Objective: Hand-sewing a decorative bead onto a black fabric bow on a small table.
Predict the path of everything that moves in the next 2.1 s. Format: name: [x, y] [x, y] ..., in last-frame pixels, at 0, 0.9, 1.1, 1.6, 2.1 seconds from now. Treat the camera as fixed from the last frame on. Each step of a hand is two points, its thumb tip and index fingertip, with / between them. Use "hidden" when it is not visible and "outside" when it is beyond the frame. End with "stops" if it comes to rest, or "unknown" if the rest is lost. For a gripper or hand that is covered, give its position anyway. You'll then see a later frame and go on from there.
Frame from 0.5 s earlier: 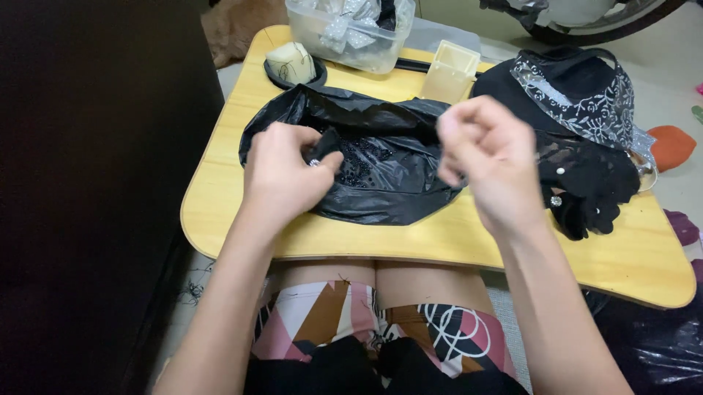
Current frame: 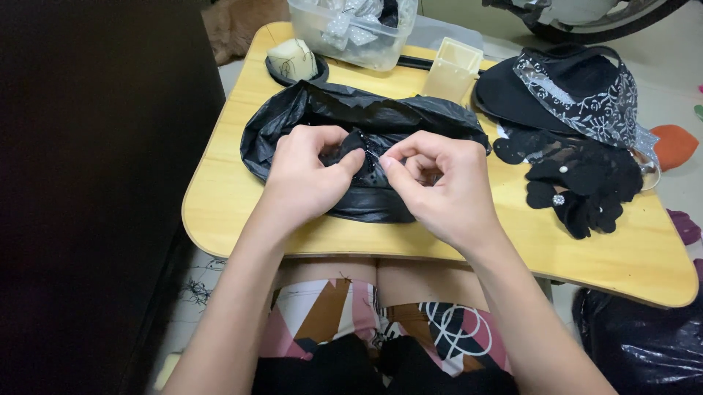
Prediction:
black fabric bow with bead: [350, 150] [356, 146] [357, 149] [363, 170] [374, 137]
sewing needle with thread: [375, 157] [379, 151] [381, 153] [405, 144] [426, 136]
left hand: [353, 158]/[349, 162] [360, 149]/[370, 154] [364, 150]/[372, 154] [373, 181]/[375, 182] [376, 165]/[379, 165]
right hand: [391, 165]/[386, 171] [395, 161]/[385, 161] [392, 155]/[388, 161] [382, 168]/[381, 157] [446, 115]/[449, 113]

